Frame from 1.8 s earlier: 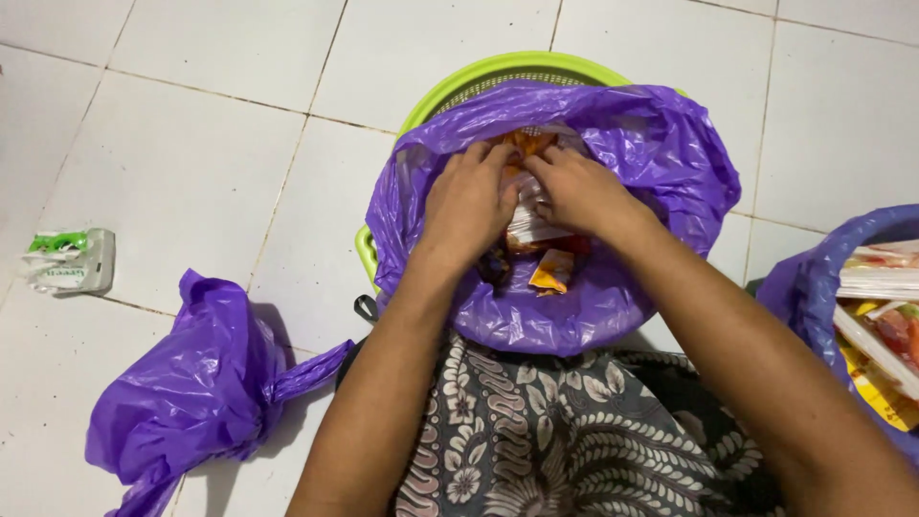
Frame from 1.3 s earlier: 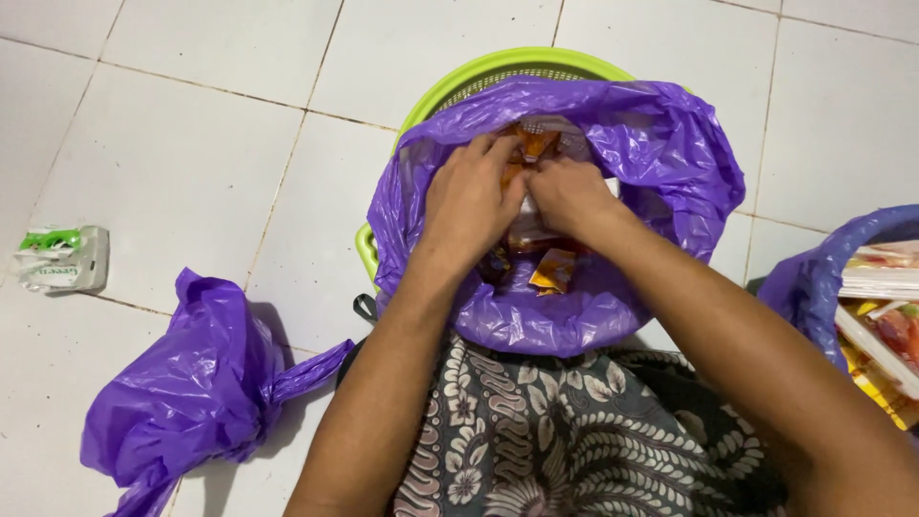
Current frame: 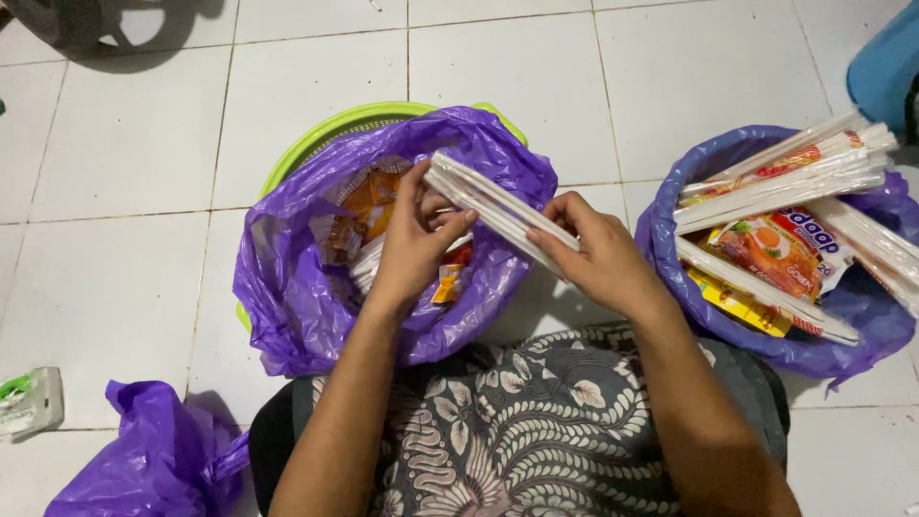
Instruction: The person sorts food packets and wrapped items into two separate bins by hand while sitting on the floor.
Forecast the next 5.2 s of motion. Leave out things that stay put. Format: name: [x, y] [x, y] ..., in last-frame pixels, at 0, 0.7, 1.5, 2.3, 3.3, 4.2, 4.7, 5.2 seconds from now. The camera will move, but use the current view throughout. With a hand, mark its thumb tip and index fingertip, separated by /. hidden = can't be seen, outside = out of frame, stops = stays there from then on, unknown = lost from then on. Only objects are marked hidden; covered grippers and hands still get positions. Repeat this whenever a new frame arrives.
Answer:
plastic pack of white straws: [498, 213] [522, 230] [538, 211] [527, 272] [509, 267] [518, 275] [517, 278] [545, 278]
left hand: [471, 215]/[437, 161] [502, 243]/[498, 229] [533, 262]/[517, 217] [524, 280]/[496, 277] [491, 245]/[455, 258] [513, 288]/[506, 246] [502, 285]/[488, 276] [519, 289]/[502, 276]
right hand: [531, 235]/[545, 225] [523, 235]/[532, 239] [538, 225]/[542, 228] [520, 227]/[539, 252] [533, 225]/[551, 250] [524, 242]/[549, 277] [520, 247]/[539, 278] [564, 311]/[582, 281]

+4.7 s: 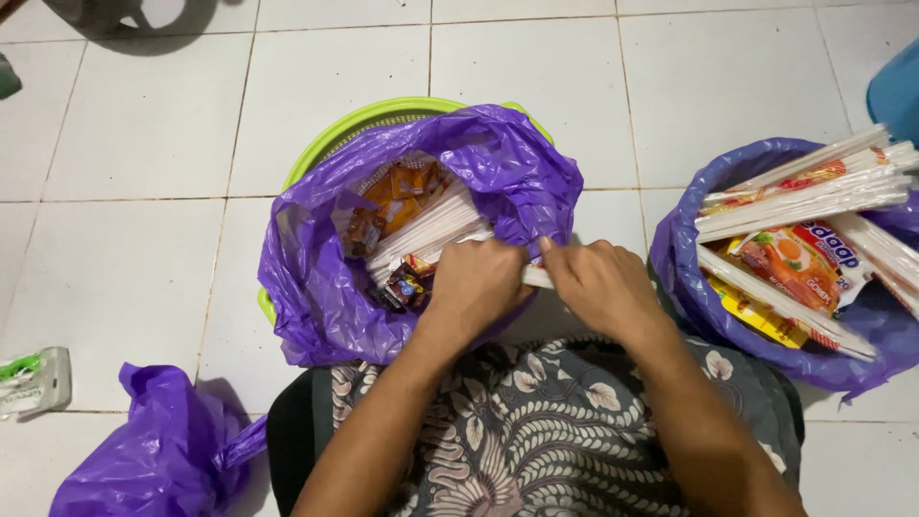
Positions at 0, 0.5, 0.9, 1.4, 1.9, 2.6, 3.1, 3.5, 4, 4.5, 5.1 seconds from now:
plastic pack of white straws: [537, 276] [568, 280] [638, 299] [771, 287] [770, 282] [779, 276] stops
left hand: [523, 282]/[509, 273] [542, 287]/[525, 273] [598, 292]/[586, 290] [719, 288]/[757, 252] [746, 290]/[787, 239] [718, 291]/[741, 220] [496, 262]/[478, 198] [404, 252]/[381, 194] [395, 244]/[377, 189] [396, 243]/[373, 194] [391, 235]/[374, 192]
right hand: [545, 245]/[561, 277] [586, 310]/[605, 282] [664, 318]/[669, 310] [788, 295]/[821, 277] [788, 290]/[818, 249] [790, 281]/[828, 230] [596, 269]/[618, 203] [451, 256]/[446, 185] [448, 231]/[421, 191] [457, 239]/[449, 224] [448, 226]/[453, 203]

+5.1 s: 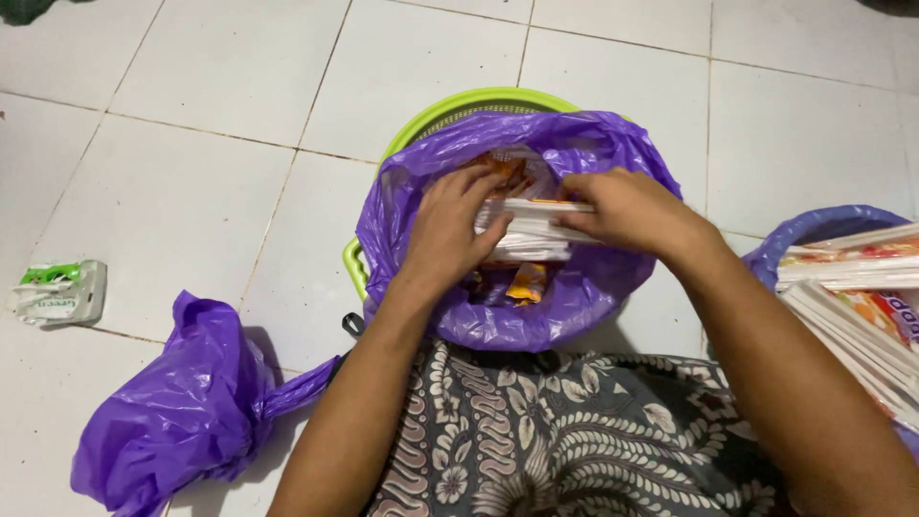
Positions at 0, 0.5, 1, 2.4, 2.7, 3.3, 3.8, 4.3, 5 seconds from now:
plastic pack of white straws: [534, 215] [606, 228] [614, 252] [627, 277] [613, 276] [600, 283] [597, 296] [587, 282] [596, 287]
left hand: [505, 219]/[498, 175] [582, 207]/[548, 136] [622, 259]/[620, 252] [611, 276]/[660, 253] [628, 280]/[624, 247] [602, 234]/[566, 266] [624, 258]/[592, 278] [589, 230]/[558, 251] [617, 246]/[584, 267]
right hand: [558, 223]/[562, 202] [644, 258]/[641, 241] [641, 259]/[636, 256] [665, 259]/[661, 282] [662, 255]/[659, 283] [654, 264]/[657, 289] [631, 269]/[639, 304] [651, 261]/[657, 299] [648, 262]/[649, 298]

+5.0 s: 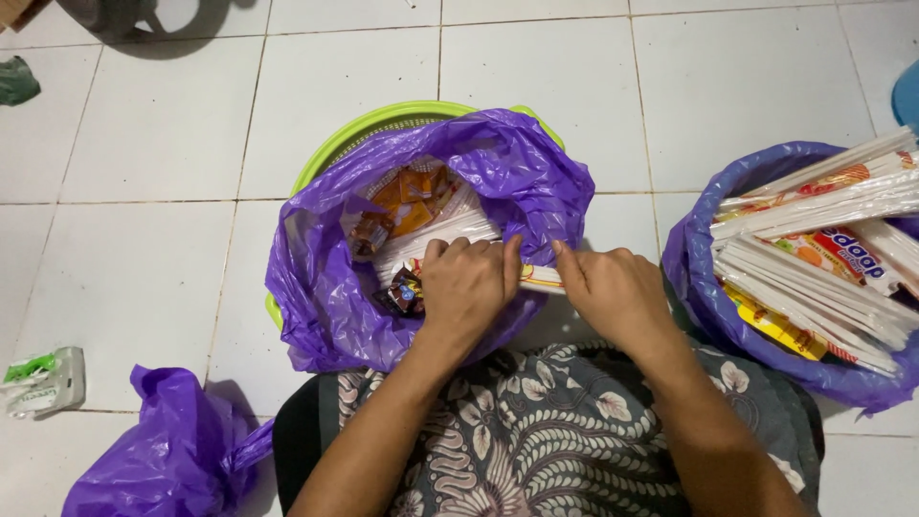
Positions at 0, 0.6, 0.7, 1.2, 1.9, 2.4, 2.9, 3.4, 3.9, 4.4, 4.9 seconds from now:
plastic pack of white straws: [536, 277] [553, 266] [552, 266] [543, 272] [650, 234] [728, 242] [719, 242] [832, 255] stops
left hand: [517, 240]/[496, 266] [535, 278]/[541, 237] [526, 269]/[540, 237] [541, 261]/[497, 273] [693, 276]/[686, 247] [754, 237]/[787, 216] [771, 245]/[784, 199] [620, 235]/[623, 183] [416, 229]/[403, 189] [385, 220]/[370, 186] [375, 217]/[359, 185]
right hand: [556, 249]/[573, 283] [578, 240]/[587, 270] [577, 240]/[587, 265] [557, 246]/[576, 271] [782, 253]/[782, 274] [878, 242]/[884, 266] [873, 242]/[885, 231] [733, 223]/[754, 191] [492, 227]/[499, 184] [432, 233]/[417, 195] [423, 193]/[417, 169]

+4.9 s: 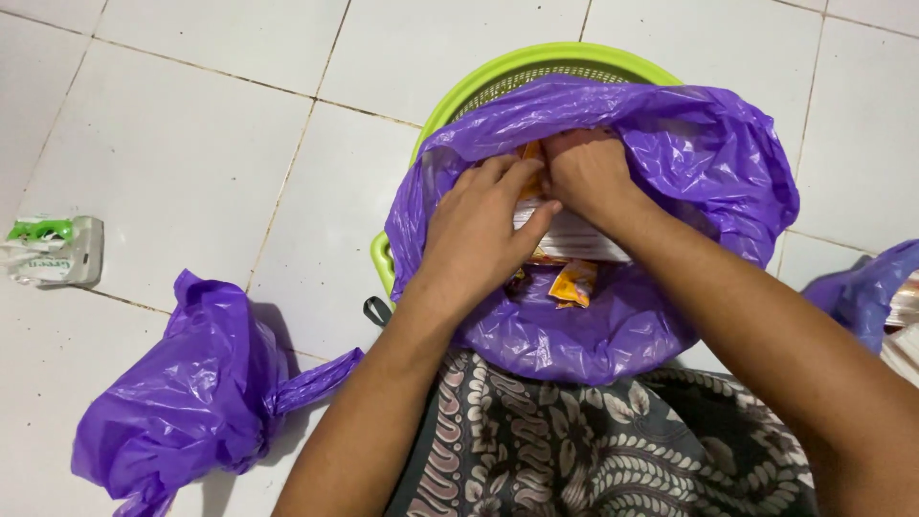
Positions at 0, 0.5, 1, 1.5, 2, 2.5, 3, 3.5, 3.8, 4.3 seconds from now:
orange tea sachet: [533, 155] [537, 162] [656, 215] [805, 305] [762, 302] [781, 292] [819, 298] [827, 317] [783, 314] [762, 307]
left hand: [553, 209]/[535, 161] [552, 211]/[535, 166] [618, 238]/[611, 216] [771, 302]/[759, 282] [717, 272]/[704, 271] [738, 301]/[725, 265] [768, 351]/[776, 271] [748, 329]/[763, 293] [748, 330]/[760, 279] [724, 308]/[718, 269]
right hand: [550, 173]/[551, 144] [529, 195]/[529, 140] [639, 231]/[649, 216] [778, 282]/[744, 269] [771, 297]/[747, 276] [765, 301]/[773, 270] [792, 293]/[774, 270] [785, 327]/[831, 257] [746, 320]/[768, 272] [730, 316]/[771, 294]

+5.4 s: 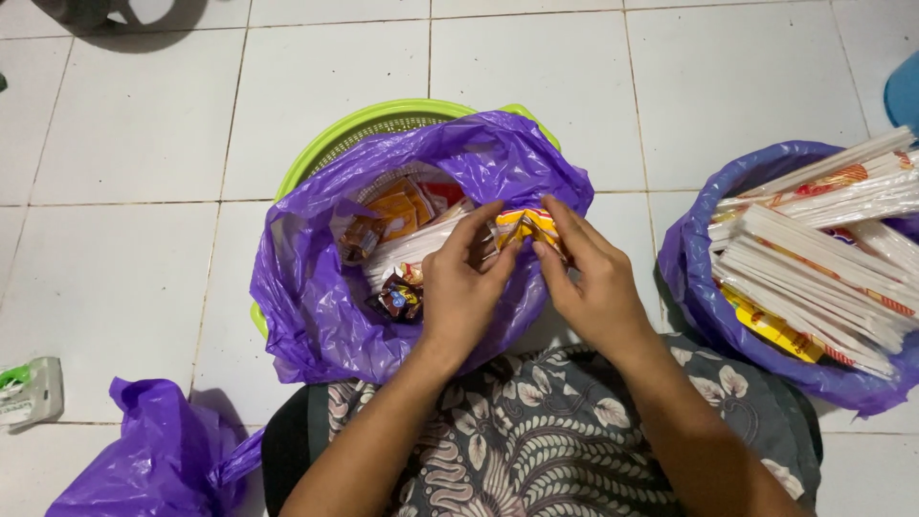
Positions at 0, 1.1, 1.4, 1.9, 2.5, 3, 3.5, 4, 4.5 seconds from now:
orange tea sachet: [526, 230] [490, 236] [474, 242] [442, 253] [529, 259] [549, 291] [679, 266] [812, 220] [752, 176]
left hand: [514, 246]/[498, 205] [538, 256]/[468, 192] [511, 230]/[468, 197] [465, 213]/[461, 213] [521, 256]/[521, 241] [494, 265]/[498, 227] [624, 267]/[623, 244] [778, 243]/[787, 193] [746, 189]/[766, 152]
right hand: [541, 249]/[548, 195] [517, 286]/[522, 209] [531, 314]/[535, 211] [521, 275]/[517, 212] [533, 268]/[523, 228] [552, 240]/[534, 253] [696, 202]/[665, 214] [840, 180]/[834, 173] [769, 190]/[759, 185]

